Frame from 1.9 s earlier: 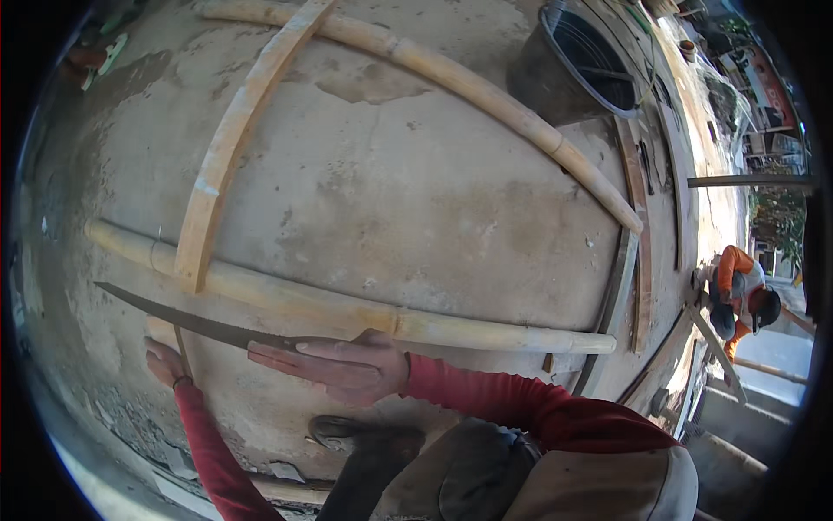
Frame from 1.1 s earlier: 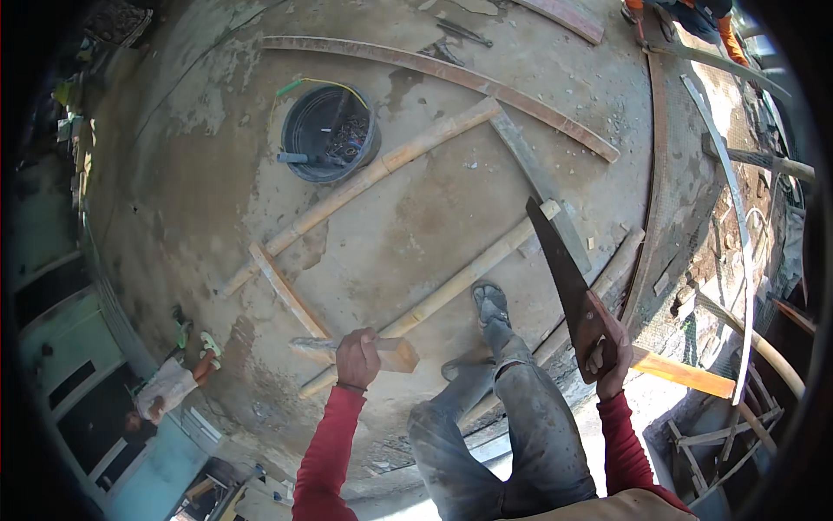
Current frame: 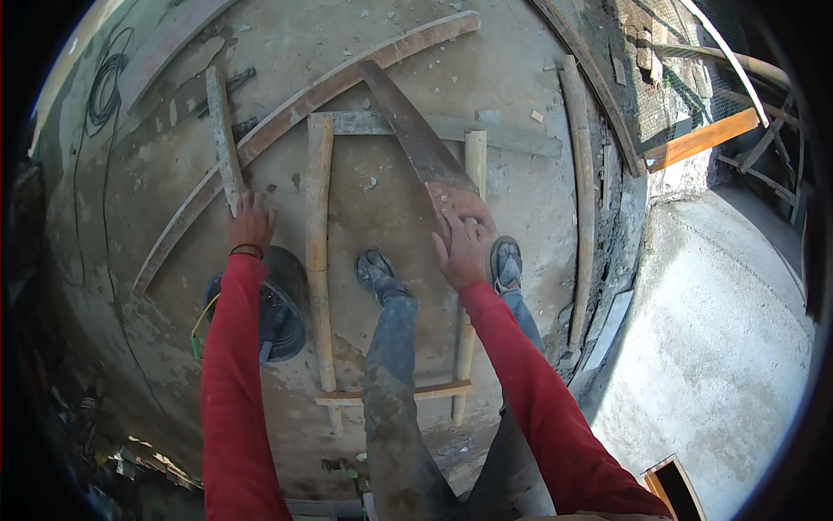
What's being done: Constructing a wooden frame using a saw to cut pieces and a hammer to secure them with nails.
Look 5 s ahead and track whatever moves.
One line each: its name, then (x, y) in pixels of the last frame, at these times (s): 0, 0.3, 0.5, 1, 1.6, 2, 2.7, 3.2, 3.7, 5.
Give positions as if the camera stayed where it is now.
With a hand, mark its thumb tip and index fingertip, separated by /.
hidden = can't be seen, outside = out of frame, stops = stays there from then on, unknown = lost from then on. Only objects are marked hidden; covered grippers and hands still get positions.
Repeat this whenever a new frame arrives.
hand saw with wooden handle: (427, 154) (366, 88) stops
pale bamboo pole: (469, 300) (469, 300) (469, 300) (476, 272) (477, 237) (481, 238) (492, 252) (484, 330) (497, 262) (368, 302)
left hand: (272, 207)/(262, 197) (347, 266)/(343, 261) (383, 276)/(378, 272) (476, 138)/(470, 116) (480, 144)/(476, 113) (491, 143)/(485, 114) (487, 143)/(489, 111) (462, 111)/(463, 93) (466, 135)/(477, 109) (298, 291)/(293, 285)
right hand: (435, 238)/(447, 210) (394, 147)/(393, 120) (404, 149)/(406, 122) (464, 232)/(486, 225) (464, 221)/(475, 223) (473, 221)/(483, 222) (475, 220)/(484, 222) (454, 204)/(477, 208) (467, 233)/(482, 231) (525, 210)/(533, 215)

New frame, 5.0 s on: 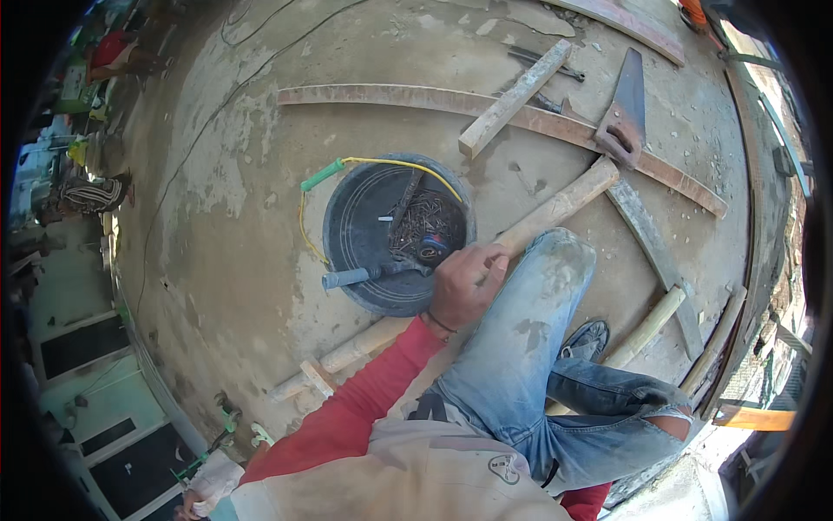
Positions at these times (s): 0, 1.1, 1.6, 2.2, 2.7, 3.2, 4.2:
left hand: (508, 257)/(508, 247) (408, 233)/(408, 228) (454, 238)/(456, 232) (432, 260)/(419, 248) (441, 228)/(434, 225) (413, 245)/(405, 245) (375, 279)/(367, 259)
right hand: (633, 383)/(629, 393) (651, 216)/(659, 213) (636, 217)/(643, 210) (643, 220)/(651, 213) (655, 222)/(663, 214) (553, 475)/(541, 481) (514, 478)/(511, 477)

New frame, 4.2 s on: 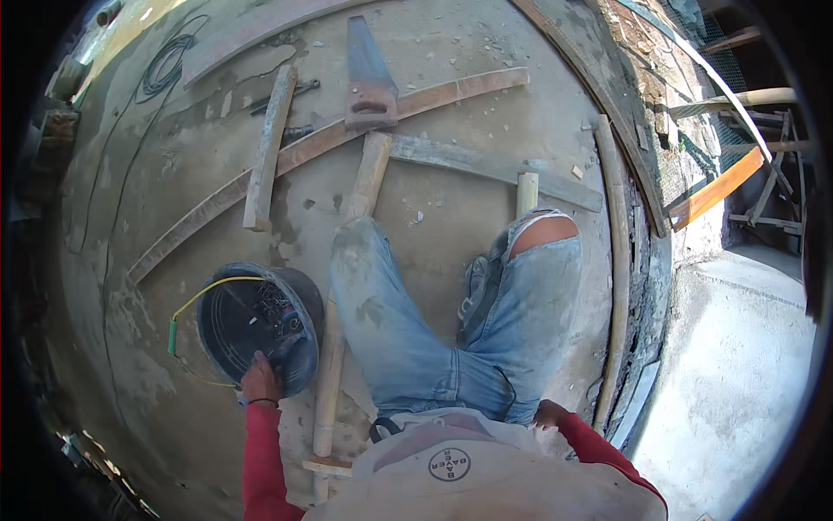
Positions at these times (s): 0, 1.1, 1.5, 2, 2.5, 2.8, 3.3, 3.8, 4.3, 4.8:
claw hammer with blue-grey handle: (259, 363) (591, 258) (568, 269) (560, 265) (567, 248) (565, 243) (556, 212) (561, 211) (590, 238) (560, 221)
small steel nail: hidden (492, 172) (523, 174) (553, 177) (565, 172) (561, 176) stops
left hand: (275, 371)/(257, 362) (477, 177)/(478, 186) (479, 167)/(478, 174) (511, 177)/(515, 169) (526, 174)/(527, 171) (523, 181)/(525, 179) (522, 184)/(527, 181) stops
right hand: (532, 420)/(530, 421) (581, 234)/(580, 246) (558, 268)/(561, 274) (550, 264)/(553, 266) (557, 243)/(553, 243) (554, 237)/(548, 241) (542, 212)/(543, 220) (546, 216)/(545, 221) (563, 225)/(563, 222) (544, 220)/(548, 218)

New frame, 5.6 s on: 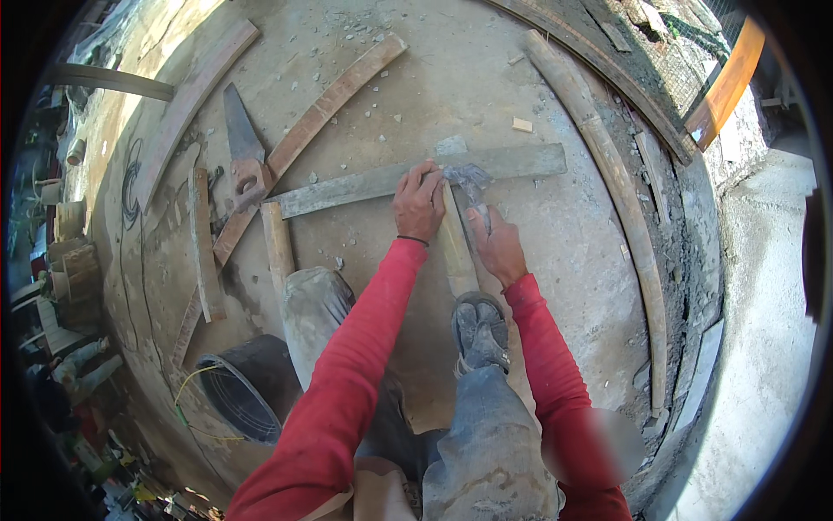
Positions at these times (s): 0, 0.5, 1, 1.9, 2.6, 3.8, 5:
claw hammer with blue-grey handle: (478, 206) (479, 190) (545, 213) (481, 207) (490, 210) (507, 200) (567, 262)
left hand: (440, 181)/(443, 171) (416, 165)/(414, 160) (408, 163)/(408, 160) (416, 159)/(418, 156) (415, 159)/(416, 157) (408, 162)/(405, 162) (233, 206)/(238, 211)
right hand: (472, 214)/(482, 212) (486, 207)/(494, 221) (503, 222)/(506, 223) (491, 229)/(509, 215) (523, 242)/(518, 223) (488, 205)/(495, 204) (565, 267)/(578, 259)

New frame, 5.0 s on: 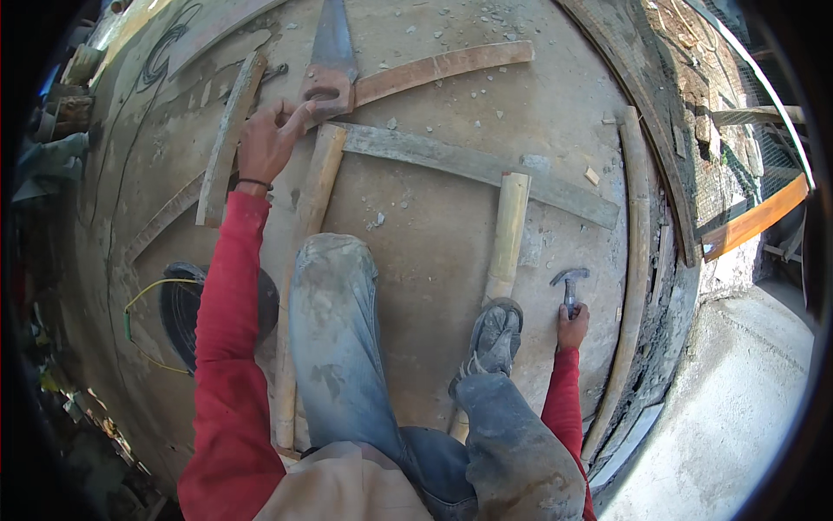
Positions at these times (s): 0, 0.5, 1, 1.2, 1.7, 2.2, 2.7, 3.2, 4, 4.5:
hand saw with wooden handle: (332, 55) (332, 55) (325, 53) (335, 55) (547, 106) (554, 270) (544, 251) (542, 237) (545, 244) (527, 215)
left hand: (302, 107)/(299, 115) (181, 312)/(184, 305) (340, 291)/(323, 263) (383, 294)/(371, 268) (463, 220)/(459, 225) (502, 181)/(497, 201) (500, 191)/(496, 190) (502, 189)/(500, 197) (496, 183)/(497, 196) (501, 190)/(500, 194)
right hand: (561, 306)/(574, 303) (582, 291)/(593, 288) (323, 116)/(322, 96) (320, 106)/(324, 93) (600, 199)/(616, 157) (567, 355)/(593, 324) (573, 341)/(586, 307) (572, 325)/(579, 287) (564, 328)/(573, 292) (555, 302)/(559, 265)

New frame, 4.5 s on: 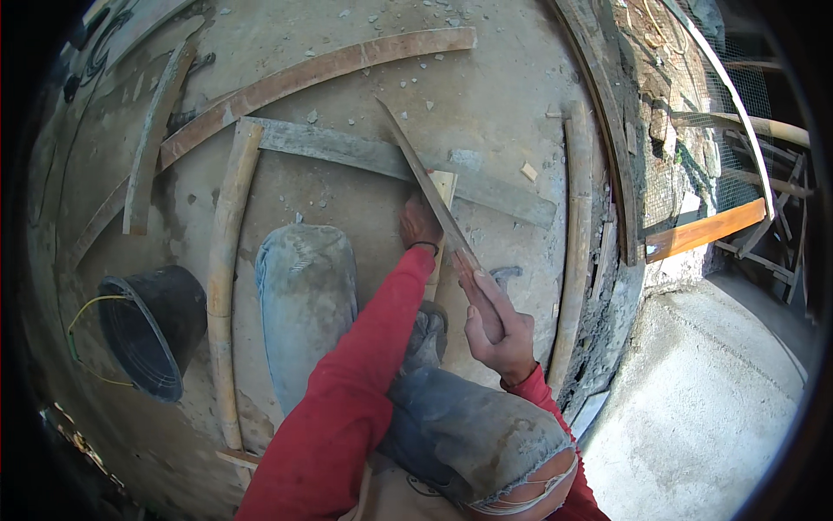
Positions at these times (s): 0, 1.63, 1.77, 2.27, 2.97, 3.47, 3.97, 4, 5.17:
hand saw with wooden handle: (446, 221) (460, 219) (432, 188) (516, 208) (533, 140) (523, 144) stops
left hand: (429, 184)/(430, 187) (430, 186)/(424, 182) (425, 187)/(420, 187) (423, 167)/(425, 184) (363, 162)/(359, 157) (157, 330)/(163, 338) (192, 325)/(189, 319) (192, 325)/(188, 319) (186, 321)/(185, 321)
right hand: (478, 310)/(482, 273) (463, 288)/(470, 249) (452, 277)/(459, 238) (552, 268)/(558, 244) (538, 200)/(558, 186) (522, 261)/(538, 253) (532, 265)/(548, 258) (533, 265)/(548, 258) (537, 292)/(553, 287)

